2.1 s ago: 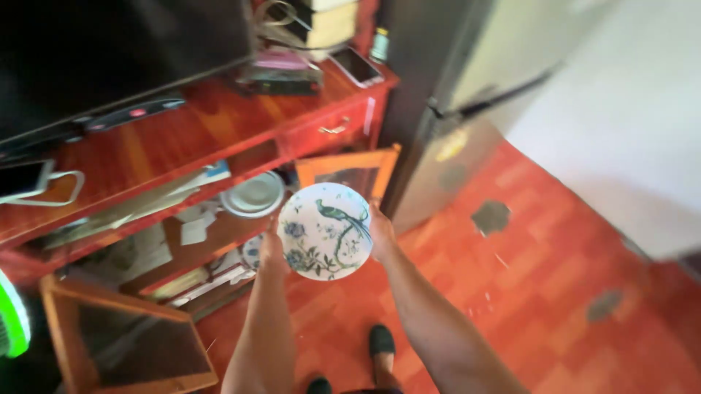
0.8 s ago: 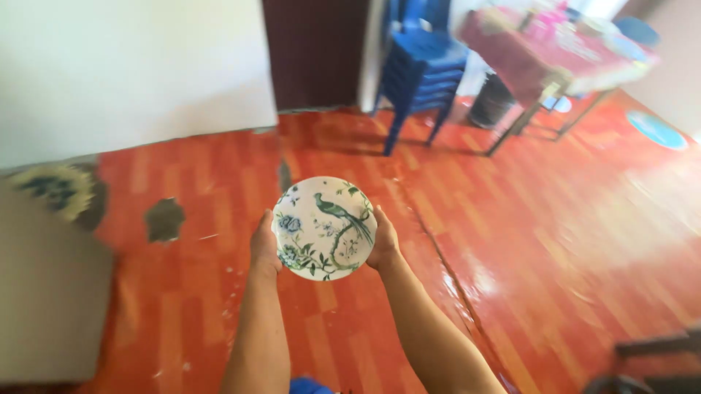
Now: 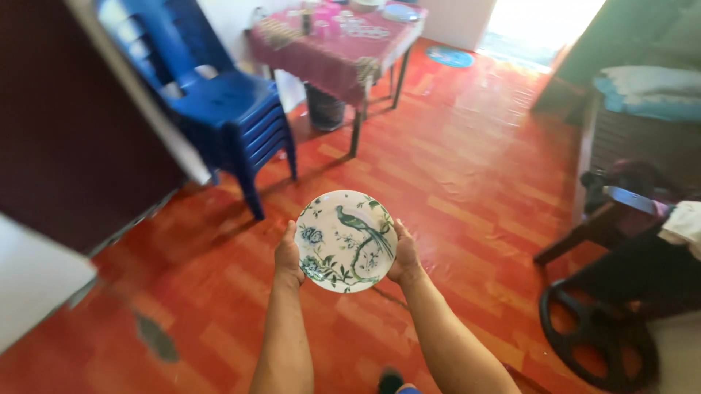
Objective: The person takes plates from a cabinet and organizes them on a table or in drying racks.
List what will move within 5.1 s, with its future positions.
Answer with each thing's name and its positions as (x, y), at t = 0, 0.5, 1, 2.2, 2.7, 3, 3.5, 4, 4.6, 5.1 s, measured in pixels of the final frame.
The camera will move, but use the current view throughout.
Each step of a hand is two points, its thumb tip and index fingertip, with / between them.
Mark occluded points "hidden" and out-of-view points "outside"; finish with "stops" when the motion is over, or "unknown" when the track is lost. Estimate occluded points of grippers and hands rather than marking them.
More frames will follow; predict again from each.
white plate with green bird and flower pattern: (345, 241) (391, 142) (402, 85) outside outside outside outside outside outside outside
left hand: (290, 221)/(310, 220) (348, 136)/(361, 138) (367, 90)/(381, 89) (402, 9)/(409, 8) outside outside outside/(391, 6) outside/(387, 2) outside outside
right hand: (395, 219)/(373, 216) (428, 133)/(408, 130) (430, 78)/(416, 75) outside outside outside outside outside outside outside

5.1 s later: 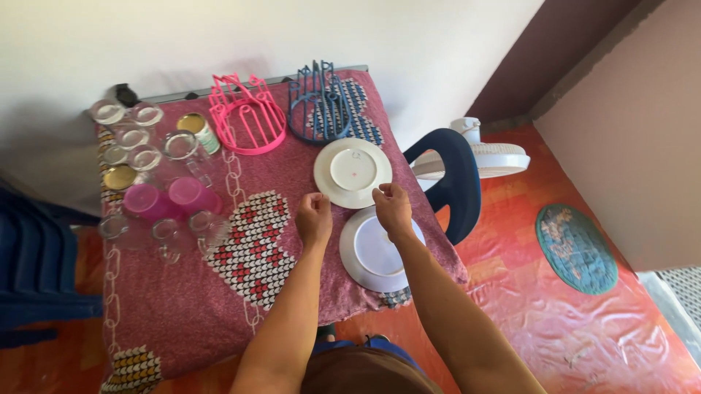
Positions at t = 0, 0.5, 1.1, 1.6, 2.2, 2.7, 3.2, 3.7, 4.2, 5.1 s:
left hand: (326, 195)/(322, 197) (290, 224)/(287, 223) (214, 379)/(211, 372) outside outside outside unknown
right hand: (375, 190)/(381, 187) (349, 200)/(345, 200) (256, 293)/(256, 297) outside outside outside unknown

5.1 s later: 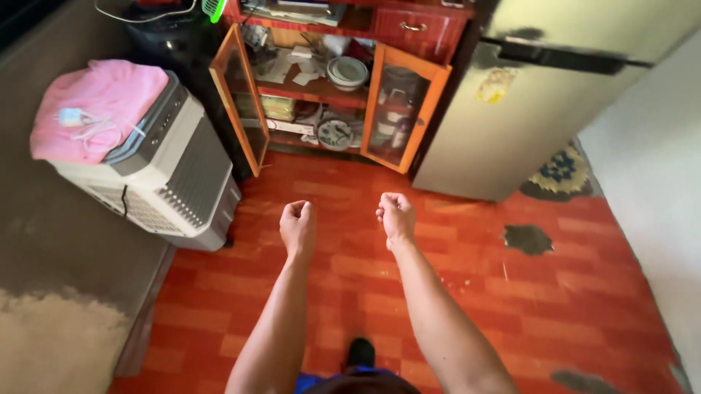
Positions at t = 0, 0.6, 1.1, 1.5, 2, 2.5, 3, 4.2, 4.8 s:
white plate with green bird and flower pattern: (334, 134) (334, 134) (334, 134) (334, 134) (334, 134) (334, 134) (318, 138) (322, 149) (316, 145)
left hand: (308, 203)/(307, 205) (291, 142)/(289, 146) (293, 140)/(285, 136) (302, 138)/(298, 149) (310, 156)/(302, 158) (309, 155)/(302, 154) (313, 157)/(309, 162) (306, 155)/(306, 150) (294, 140)/(301, 143)
right hand: (385, 194)/(382, 197) (347, 131)/(347, 133) (344, 120)/(341, 120) (332, 123)/(333, 127) (325, 140)/(327, 141) (330, 146)/(333, 147) (331, 146)/(334, 146) (347, 135)/(337, 140) (342, 137)/(334, 145)

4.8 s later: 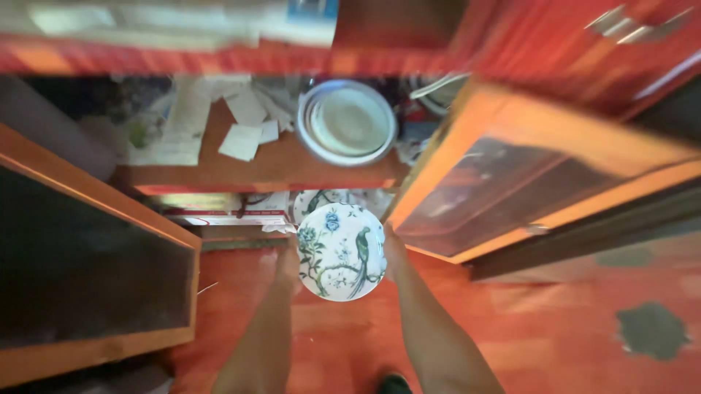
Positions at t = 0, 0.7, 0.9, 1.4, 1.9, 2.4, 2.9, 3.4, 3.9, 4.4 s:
white plate with green bird and flower pattern: (341, 252) (474, 389) outside hidden hidden hidden hidden hidden hidden hidden
left hand: (294, 235)/(308, 234) (352, 229)/(373, 244) (409, 239)/(441, 264) outside outside unknown
right hand: (389, 223)/(371, 231) (525, 291)/(483, 289) (611, 353)/(538, 323) outside unknown

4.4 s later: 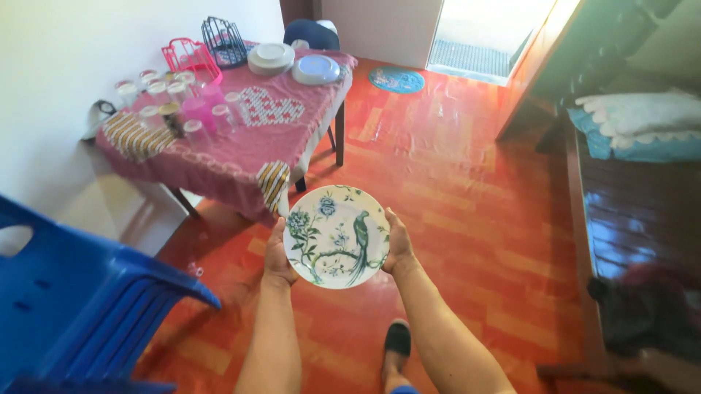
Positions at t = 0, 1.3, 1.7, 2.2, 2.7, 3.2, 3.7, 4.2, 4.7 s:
white plate with green bird and flower pattern: (336, 236) (330, 65) (327, 35) (310, 41) (309, 47) stops
left hand: (281, 218)/(307, 214) (295, 79)/(304, 78) (297, 52)/(303, 51) (285, 70)/(301, 75) (296, 60)/(296, 71) (297, 58)/(292, 70) (289, 61)/(279, 70) (274, 45)/(261, 54) (282, 47)/(278, 55)
right hand: (386, 209)/(362, 209) (354, 55)/(342, 58) (344, 27)/(332, 34) (329, 30)/(323, 45) (324, 50)/(324, 57) (318, 50)/(323, 52) (310, 38)/(315, 39) (294, 27)/(295, 31) (301, 28)/(299, 34)

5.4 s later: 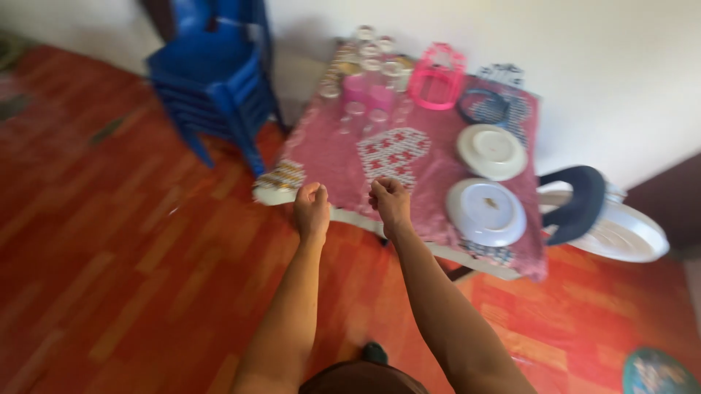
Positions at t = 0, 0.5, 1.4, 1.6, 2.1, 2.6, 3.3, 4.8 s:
left hand: (321, 184)/(318, 182) (144, 199)/(149, 196) outside outside outside outside outside outside
right hand: (375, 182)/(374, 183) (219, 175)/(219, 179) outside outside outside outside outside outside

